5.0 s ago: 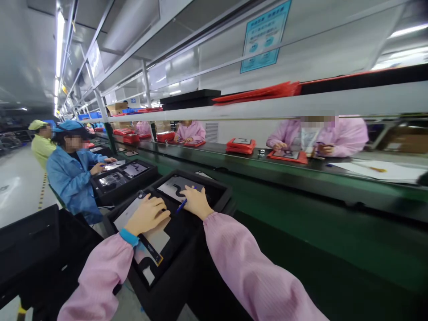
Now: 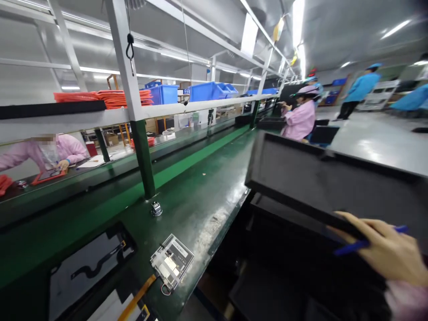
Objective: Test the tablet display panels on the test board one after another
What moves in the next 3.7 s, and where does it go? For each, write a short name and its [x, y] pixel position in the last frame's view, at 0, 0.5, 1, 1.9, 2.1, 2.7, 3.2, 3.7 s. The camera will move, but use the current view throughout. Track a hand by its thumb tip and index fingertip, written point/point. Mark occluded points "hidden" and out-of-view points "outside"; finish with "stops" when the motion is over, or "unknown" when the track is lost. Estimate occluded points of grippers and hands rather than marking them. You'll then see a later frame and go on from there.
tablet display panel with black flex cable: [117, 309] [117, 309] outside outside outside outside outside outside
black foam tray: [341, 189] [288, 205] hidden hidden hidden hidden hidden hidden
blue pen: [368, 242] [258, 281] [164, 316] outside outside [149, 315] outside outside
orange test flex cable: [138, 297] [138, 297] outside outside outside outside outside hidden

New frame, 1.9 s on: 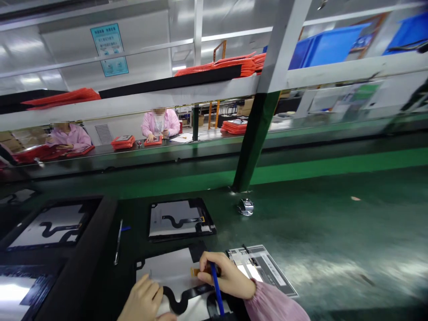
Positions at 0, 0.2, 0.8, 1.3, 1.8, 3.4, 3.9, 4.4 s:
tablet display panel with black flex cable: [175, 284] [177, 286] [173, 275] [173, 276] [175, 280] [175, 287] [168, 253] [168, 251]
blue pen: [217, 289] [213, 288] [222, 283] [221, 287] [220, 297] [243, 291] [220, 270] [221, 270]
orange test flex cable: [196, 273] [192, 270] [200, 279] [200, 280] hidden [218, 252] hidden hidden
left hand: [176, 312]/[164, 297] [167, 292]/[168, 298] [197, 274]/[192, 288] [198, 279]/[191, 291] [196, 281]/[192, 293] [141, 257]/[140, 249] [147, 264]/[134, 242] [155, 266]/[135, 240]
right hand: [198, 274]/[205, 274] [194, 272]/[199, 275] [200, 267]/[203, 271] [199, 267]/[203, 273] [196, 273]/[198, 279] [224, 259]/[225, 237] [210, 259]/[219, 230] [211, 254]/[218, 228]

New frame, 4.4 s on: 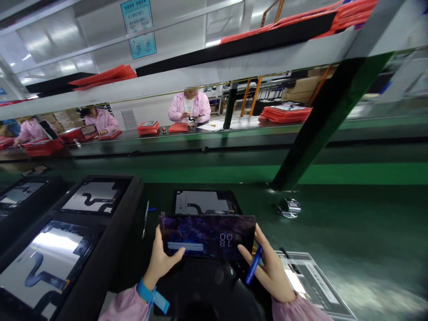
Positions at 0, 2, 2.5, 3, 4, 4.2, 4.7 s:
tablet display panel with black flex cable: [208, 236] [223, 261] [218, 265] [206, 258] [217, 261] [220, 264] [228, 264]
blue pen: [254, 265] [311, 296] [313, 299] [330, 306] [283, 250] [308, 256] [327, 259]
left hand: [180, 246]/[161, 219] [163, 308]/[166, 317] [172, 287]/[176, 264] [171, 267]/[171, 263] [164, 252]/[177, 255] [162, 248]/[176, 264] [173, 243]/[182, 243]
right hand: [242, 247]/[254, 223] [274, 257]/[275, 234] [269, 273]/[265, 276] [286, 289]/[263, 275] [255, 235]/[259, 249] [265, 229]/[263, 239] [280, 228]/[276, 235]

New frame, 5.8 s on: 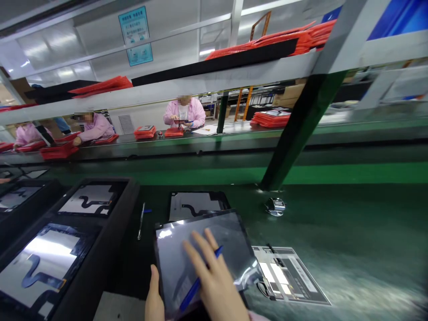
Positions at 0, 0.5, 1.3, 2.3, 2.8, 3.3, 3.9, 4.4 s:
tablet display panel with black flex cable: [204, 259] [194, 258] [196, 254] hidden hidden [194, 278] stops
blue pen: [201, 280] [269, 276] [274, 294] [280, 262] [283, 282] [289, 313] [273, 301] [277, 298]
left hand: [157, 262]/[173, 255] [147, 263]/[155, 251] unknown
right hand: [201, 264]/[182, 245] [258, 261]/[242, 244] [245, 269]/[243, 247] [269, 248]/[266, 247] unknown

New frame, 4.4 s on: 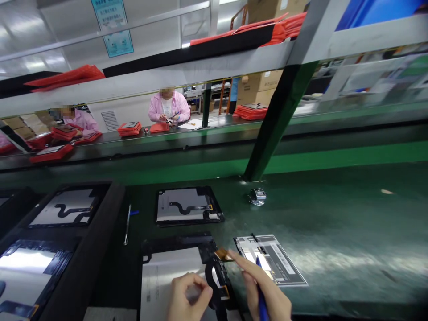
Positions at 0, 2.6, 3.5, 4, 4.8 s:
tablet display panel with black flex cable: [184, 284] [155, 149] [153, 170] stops
tablet display panel with black flex cable: [175, 242] [175, 242] [196, 268] [195, 280] [185, 276]
blue pen: [261, 292] [189, 173] [256, 262] [265, 269] [231, 276]
orange test flex cable: [223, 255] hidden [243, 252] [250, 241] [205, 261]
left hand: [209, 284]/[208, 294] [158, 271]/[156, 237] [161, 262]/[163, 260] unknown
right hand: [241, 273]/[228, 262] [205, 194]/[197, 192] [241, 248]/[232, 233] [241, 240]/[233, 230] [207, 270]/[218, 273]

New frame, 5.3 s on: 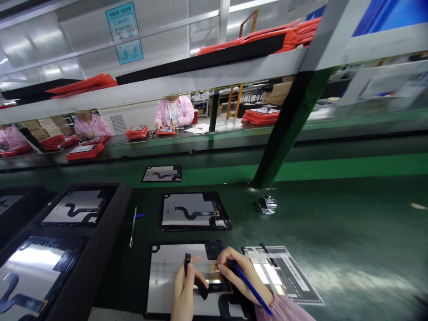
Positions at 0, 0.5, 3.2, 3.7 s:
tablet display panel with black flex cable: [194, 280] [192, 280] [190, 259] [185, 243]
blue pen: [250, 286] [248, 289] [275, 262] [236, 262]
orange test flex cable: [215, 267] [215, 274] [237, 265] hidden
left hand: [189, 259]/[198, 259] [209, 265]/[208, 288] [160, 253]/[150, 242] [154, 236]/[144, 224]
right hand: [218, 262]/[223, 268] [215, 268]/[220, 274] [257, 250]/[260, 246] [221, 241]/[222, 224]

